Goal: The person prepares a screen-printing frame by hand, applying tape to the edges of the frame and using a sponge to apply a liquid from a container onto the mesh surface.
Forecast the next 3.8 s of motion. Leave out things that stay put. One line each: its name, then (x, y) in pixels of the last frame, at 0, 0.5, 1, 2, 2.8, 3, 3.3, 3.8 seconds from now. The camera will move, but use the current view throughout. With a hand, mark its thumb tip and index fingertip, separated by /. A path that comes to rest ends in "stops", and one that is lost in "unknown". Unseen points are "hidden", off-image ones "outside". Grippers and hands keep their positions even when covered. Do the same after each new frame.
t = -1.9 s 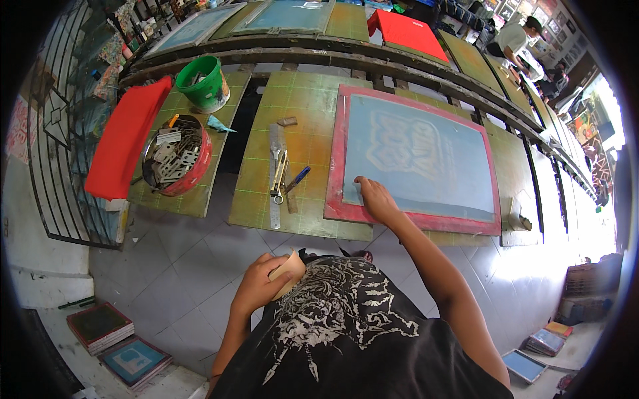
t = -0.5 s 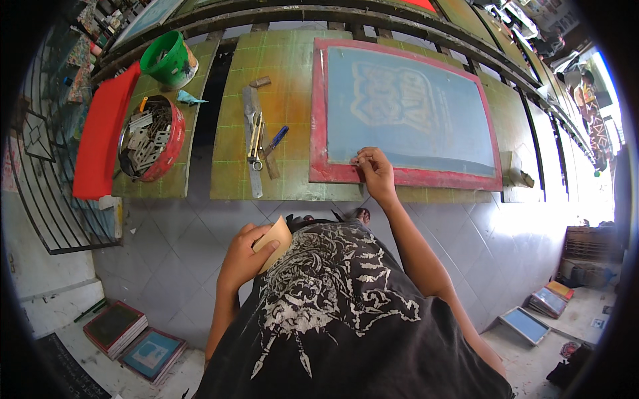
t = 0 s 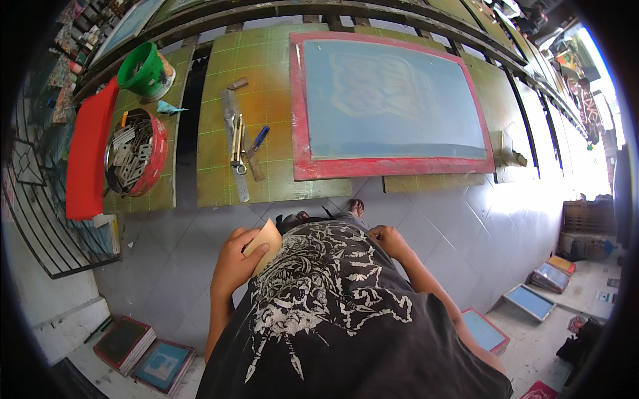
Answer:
roll of brown tape: (262, 247) (260, 246) (262, 252) (305, 229) (314, 224) (319, 219) (307, 209) (261, 177)
strip of brown tape: hidden hidden hidden hidden (343, 215) (356, 212) (395, 191) (406, 173)
left hand: (267, 247)/(262, 233) (265, 248)/(259, 235) (267, 253)/(263, 241) (315, 234)/(313, 213) (326, 229)/(323, 209) (331, 230)/(331, 200) (324, 220)/(325, 193) (279, 183)/(280, 173)
right hand: (370, 237)/(369, 235) (399, 237)/(400, 240) (321, 178)/(337, 143) (328, 211)/(319, 184) (357, 207)/(353, 188) (380, 203)/(381, 186) (453, 178)/(458, 166) (491, 168)/(492, 162)

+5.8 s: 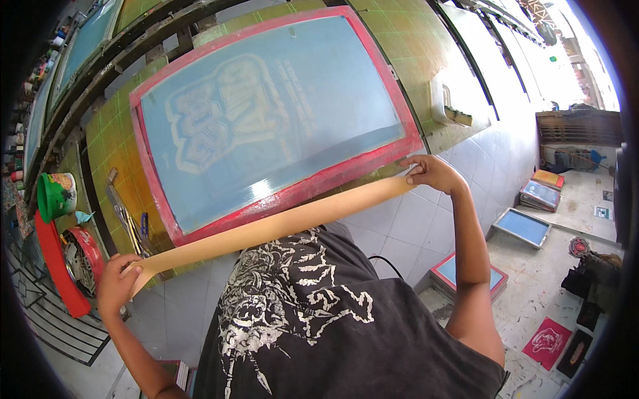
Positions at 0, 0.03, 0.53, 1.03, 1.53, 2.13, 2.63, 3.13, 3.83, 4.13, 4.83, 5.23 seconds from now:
roll of brown tape: (128, 278) (126, 279) (143, 274) (155, 263) (157, 258) (159, 254) (161, 251) (161, 252) (160, 247) stops
strip of brown tape: (278, 225) (276, 224) (289, 200) (291, 188) (292, 184) (294, 181) stops
left hand: (137, 270)/(136, 262) (136, 271)/(135, 262) (156, 269)/(156, 262) (167, 251)/(167, 248) (169, 247)/(169, 243) (171, 243)/(170, 239) (176, 238)/(173, 234) (175, 238)/(172, 234) (174, 234)/(172, 231) stops
right hand: (409, 180)/(402, 166) (410, 179)/(403, 164) (411, 145)/(409, 136) (406, 127)/(408, 123) (405, 126)/(408, 122) (406, 125)/(409, 122) (408, 126)/(411, 121) (406, 129)/(413, 120) (390, 151)/(405, 124) (387, 152)/(403, 124) (377, 159)/(390, 122) (377, 161)/(393, 121)

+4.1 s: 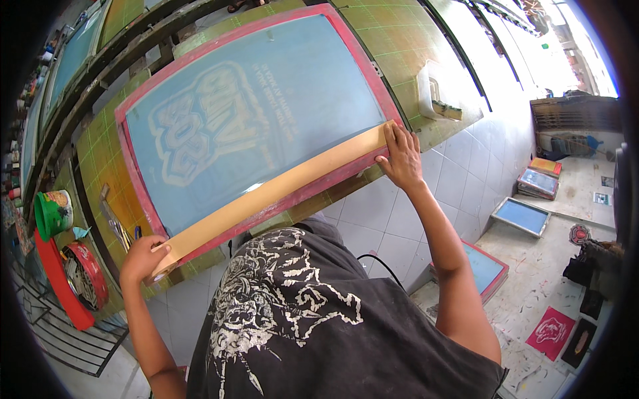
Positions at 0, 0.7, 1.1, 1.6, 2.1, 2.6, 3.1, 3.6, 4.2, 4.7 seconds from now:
strip of brown tape: (277, 188) (276, 189) (276, 189) (277, 186) (274, 188) (273, 189) (269, 195) (263, 192) (263, 192) (253, 203)
right hand: (375, 155)/(390, 125) (364, 163)/(376, 124) (364, 165)/(380, 123) (417, 124)/(400, 111) (365, 156)/(384, 119) (346, 164)/(366, 126) unknown

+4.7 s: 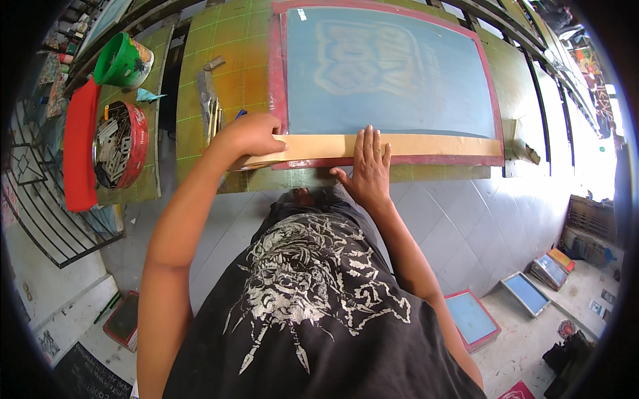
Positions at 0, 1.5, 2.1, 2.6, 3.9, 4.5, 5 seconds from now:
roll of brown tape: (248, 153) (249, 157) (244, 154) (244, 150) (222, 170) (217, 184) (228, 189)
left hand: (283, 149)/(273, 136) (282, 150)/(277, 149) (283, 152)/(279, 150) (278, 155)/(280, 149) (232, 174)/(229, 161) (221, 183)/(218, 169) (230, 184)/(226, 173)

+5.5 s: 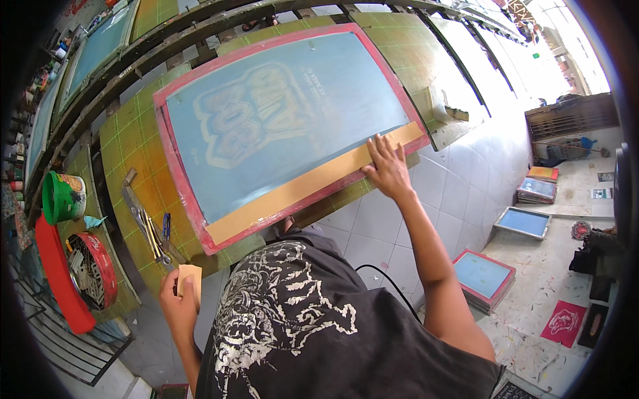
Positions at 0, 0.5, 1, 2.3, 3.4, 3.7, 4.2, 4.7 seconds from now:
roll of brown tape: (187, 285) (167, 282) (137, 232) (139, 192) stops
strip of brown tape: (318, 178) (318, 178) (318, 178) (319, 178) (330, 174) (334, 173) (338, 170) (341, 167)
left hand: (186, 279)/(181, 273) (159, 274)/(156, 268) (141, 230)/(127, 222) (232, 198)/(221, 172) (358, 185)/(351, 156) (359, 187)/(353, 156) (369, 188)/(358, 152) (366, 180)/(357, 147)
right hand: (362, 167)/(375, 139) (413, 134)/(417, 122) (418, 127)/(420, 120) (413, 126)/(417, 123) (419, 126)/(415, 117) (425, 127)/(421, 114) (432, 128)/(427, 109) (433, 129)/(430, 112)

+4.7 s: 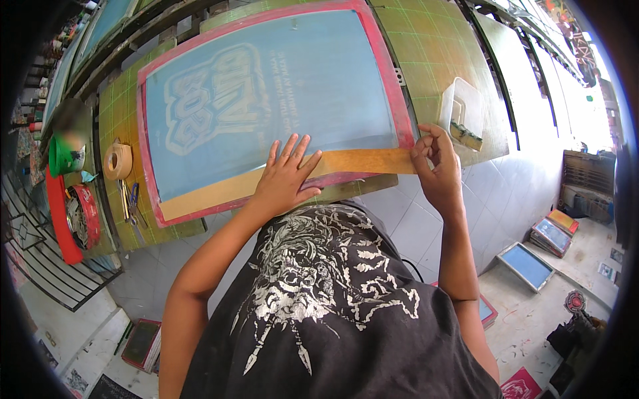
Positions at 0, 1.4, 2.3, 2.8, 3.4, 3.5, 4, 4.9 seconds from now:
left hand: (322, 190)/(321, 150) (382, 185)/(385, 134) (300, 214)/(266, 167) (220, 220)/(184, 202) (197, 221)/(169, 201) (197, 221)/(171, 200) (199, 221)/(173, 196) (172, 216)/(156, 219)
right hand: (416, 153)/(419, 128) (377, 173)/(397, 138) (364, 176)/(393, 138) (337, 193)/(350, 147) (374, 170)/(401, 139) (381, 166)/(403, 138) (383, 163)/(406, 139) (418, 77)/(425, 61)

